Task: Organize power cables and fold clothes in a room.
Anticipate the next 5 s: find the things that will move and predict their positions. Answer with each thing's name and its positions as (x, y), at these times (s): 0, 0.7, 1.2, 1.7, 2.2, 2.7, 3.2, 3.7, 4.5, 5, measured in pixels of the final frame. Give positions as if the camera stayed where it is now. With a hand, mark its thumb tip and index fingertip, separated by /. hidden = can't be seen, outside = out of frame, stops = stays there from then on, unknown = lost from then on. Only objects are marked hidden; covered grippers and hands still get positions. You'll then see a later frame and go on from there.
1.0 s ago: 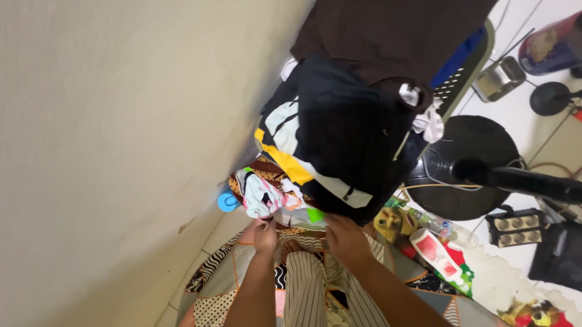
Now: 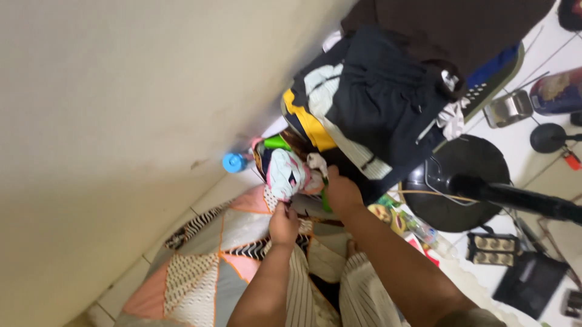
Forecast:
brown batik bag filled with clothes: (293, 180) (317, 227) (303, 257) (294, 256) (303, 248) (307, 244) (303, 253) outside outside outside
white power plug with cord: (316, 163) (368, 193) (351, 247) (360, 274) (357, 263) (357, 263) hidden hidden hidden hidden
left hand: (291, 207)/(288, 210) (288, 272)/(287, 275) (275, 292)/(272, 288) (274, 278)/(266, 271) (296, 273)/(282, 259) (296, 290)/(279, 260) (287, 273)/(285, 274) (330, 308)/(314, 285) outside outside
right hand: (331, 186)/(333, 179) (373, 226)/(379, 209) (353, 265)/(360, 255) (354, 288)/(361, 285) (311, 282)/(317, 254) (291, 261)/(283, 235) (338, 263)/(348, 248) outside/(491, 319) (466, 7)/outside outside

